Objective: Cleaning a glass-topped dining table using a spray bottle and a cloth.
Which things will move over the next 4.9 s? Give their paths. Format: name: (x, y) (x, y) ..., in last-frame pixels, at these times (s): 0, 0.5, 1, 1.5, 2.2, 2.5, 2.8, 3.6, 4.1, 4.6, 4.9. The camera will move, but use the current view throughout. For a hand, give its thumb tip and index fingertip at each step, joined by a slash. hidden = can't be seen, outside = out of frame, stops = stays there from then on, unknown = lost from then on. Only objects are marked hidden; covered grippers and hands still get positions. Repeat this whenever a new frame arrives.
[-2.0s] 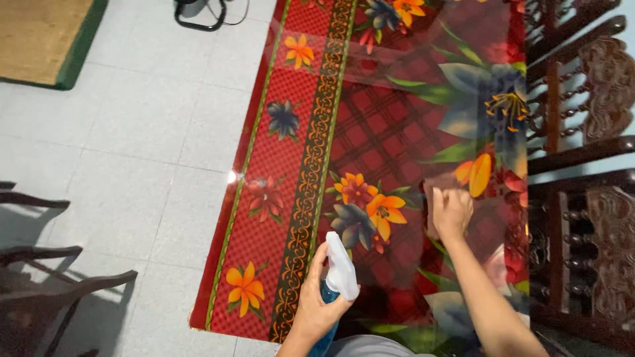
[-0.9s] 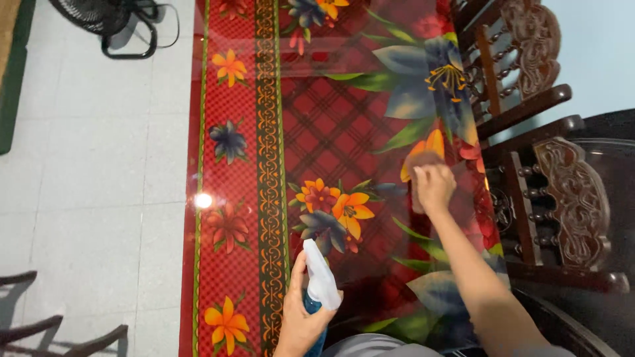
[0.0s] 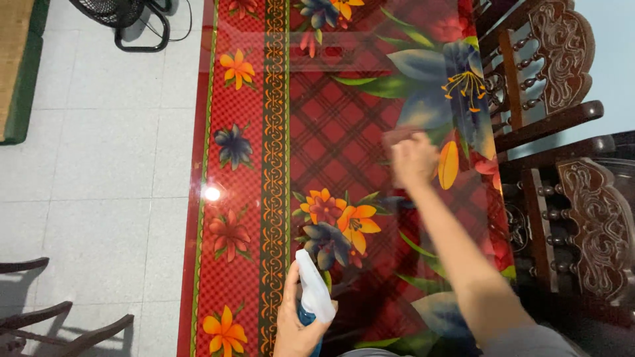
blue spray bottle with white trigger: (310, 307) (321, 301) (298, 301) (291, 296) (244, 257) (233, 254) (235, 254) (223, 248) (223, 245) (225, 245) (217, 240)
brown cleaning cloth: (403, 145) (442, 164) (327, 146) (328, 170) (314, 139) (318, 130) (310, 121) (301, 154) (280, 170) (275, 125) (259, 182)
left hand: (334, 308)/(299, 262) (343, 306)/(310, 257) (322, 305)/(287, 257) (308, 307)/(280, 253) (263, 260)/(227, 214) (256, 254)/(217, 212) (257, 257)/(219, 209) (245, 251)/(208, 203) (244, 250)/(206, 201) (246, 249)/(208, 202) (241, 243)/(201, 196)
right hand: (396, 149)/(402, 152) (426, 169)/(436, 165) (330, 163)/(330, 161) (335, 193)/(329, 180) (321, 162)/(307, 148) (324, 150)/(313, 137) (314, 143)/(302, 131) (309, 174)/(297, 158) (293, 190)/(280, 175) (283, 149)/(273, 134) (270, 207)/(254, 190)

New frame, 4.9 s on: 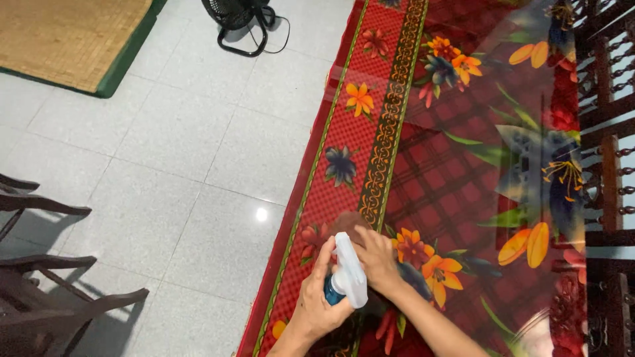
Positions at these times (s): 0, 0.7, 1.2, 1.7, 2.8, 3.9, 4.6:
brown cleaning cloth: (350, 227) (335, 196) (390, 176) (322, 219) (340, 228) (356, 213) (303, 213)
right hand: (354, 254)/(346, 234) (340, 223)/(334, 204) (392, 198)/(384, 182) (334, 241)/(322, 225) (356, 247)/(342, 236) (371, 231)/(355, 221) (319, 234)/(303, 222)

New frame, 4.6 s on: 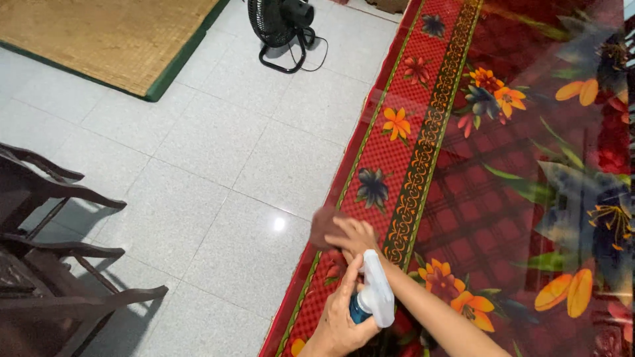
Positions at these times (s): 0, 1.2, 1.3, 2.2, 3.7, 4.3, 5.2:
blue spray bottle with white trigger: (364, 303) (358, 327) (358, 329) (367, 344) outside outside outside
brown cleaning cloth: (328, 228) (502, 253) (561, 281) (530, 283) (478, 237) (430, 289) (468, 238)
left hand: (382, 317)/(356, 255) (379, 335)/(353, 275) (380, 336)/(355, 274) (389, 348)/(361, 290) outside/(378, 327) outside/(395, 351) outside/(364, 343)
right hand: (343, 251)/(328, 238) (497, 267)/(494, 260) (541, 290)/(541, 279) (525, 302)/(523, 294) (449, 245)/(468, 236) (435, 314)/(431, 307) (440, 243)/(459, 236)

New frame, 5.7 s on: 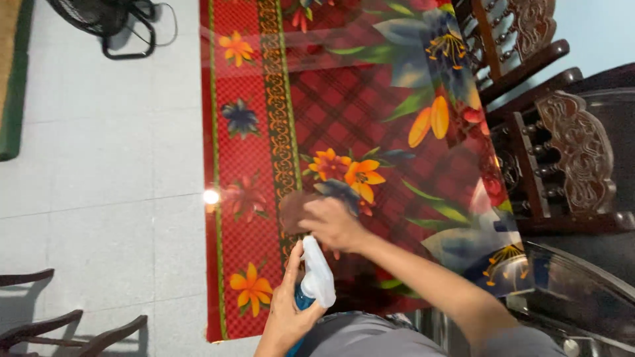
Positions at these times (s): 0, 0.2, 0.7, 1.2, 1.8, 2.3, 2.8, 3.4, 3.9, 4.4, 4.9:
blue spray bottle with white trigger: (308, 293) (340, 292) (323, 306) (241, 319) (353, 328) (346, 339) (369, 338) (384, 343) (381, 339) (351, 340) (285, 329)
brown cleaning cloth: (299, 211) (415, 178) (469, 169) (204, 187) (496, 178) (334, 191) (417, 188) (323, 257) (501, 205) (426, 215) (365, 220)
left hand: (327, 297)/(297, 242) (357, 300)/(331, 242) (341, 314)/(310, 255) (266, 316)/(225, 274) (373, 336)/(342, 274) (367, 342)/(332, 286) (389, 346)/(357, 283) (403, 351)/(373, 287) (399, 350)/(368, 285) (373, 350)/(334, 287) (303, 335)/(267, 281)
right hand: (313, 234)/(306, 223) (412, 203)/(411, 191) (442, 171)/(460, 164) (214, 214)/(212, 201) (479, 194)/(488, 175) (331, 221)/(333, 204) (416, 218)/(412, 205) (347, 280)/(346, 256) (473, 221)/(482, 208) (428, 239)/(422, 230) (362, 232)/(369, 231)

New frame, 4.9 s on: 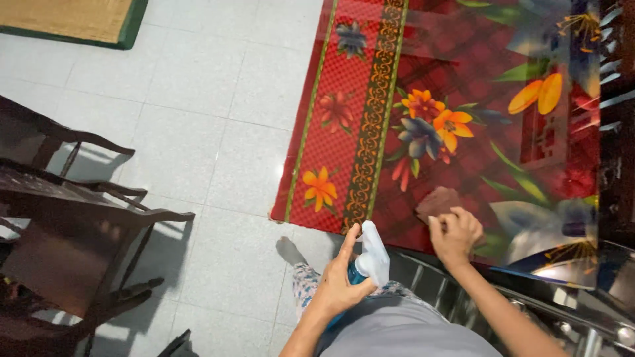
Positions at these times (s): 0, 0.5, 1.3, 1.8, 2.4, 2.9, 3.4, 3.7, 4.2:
blue spray bottle with white trigger: (360, 271) (274, 238) (253, 202) (247, 188) (243, 185) (247, 186) (248, 183) (248, 174) (258, 151)
brown cleaning cloth: (440, 208) (388, 134) (353, 116) (297, 159) (293, 122) (297, 129) (303, 98) (294, 148) (311, 84)
left hand: (376, 281)/(353, 225) (286, 246)/(274, 196) (266, 208)/(260, 165) (257, 193)/(249, 152) (257, 190)/(247, 147) (259, 193)/(250, 150) (259, 189)/(253, 147) (260, 180)/(253, 140) (270, 156)/(262, 117)
right hand: (433, 219)/(441, 220) (370, 142)/(378, 125) (340, 124)/(345, 110) (288, 169)/(292, 162) (284, 130)/(290, 126) (291, 137)/(294, 132) (293, 105)/(298, 102) (284, 152)/(290, 149) (303, 88)/(308, 84)

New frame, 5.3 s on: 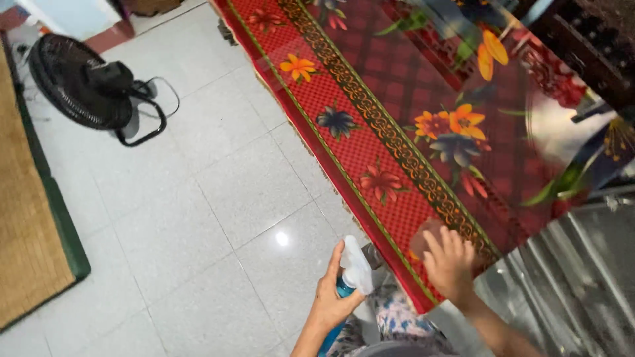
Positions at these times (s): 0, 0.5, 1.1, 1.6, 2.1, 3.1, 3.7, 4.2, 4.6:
blue spray bottle with white trigger: (347, 284) (347, 249) (323, 173) (333, 153) (329, 147) (342, 146) (330, 144) (299, 129) (311, 150)
brown cleaning cloth: (435, 244) (413, 186) (329, 117) (469, 172) (354, 107) (398, 95) (345, 132) (344, 77) (337, 128)
left hand: (363, 292)/(341, 241) (361, 256)/(346, 206) (336, 183)/(328, 141) (340, 163)/(344, 126) (338, 156)/(342, 120) (352, 155)/(351, 120) (342, 153)/(342, 120) (314, 135)/(305, 104) (321, 155)/(320, 125)
right hand: (423, 252)/(424, 230) (394, 188)/(402, 166) (315, 120)/(322, 101) (459, 165)/(477, 161) (341, 111)/(349, 98) (386, 106)/(392, 95) (349, 150)/(345, 131) (334, 87)/(340, 74) (338, 147)/(335, 131)

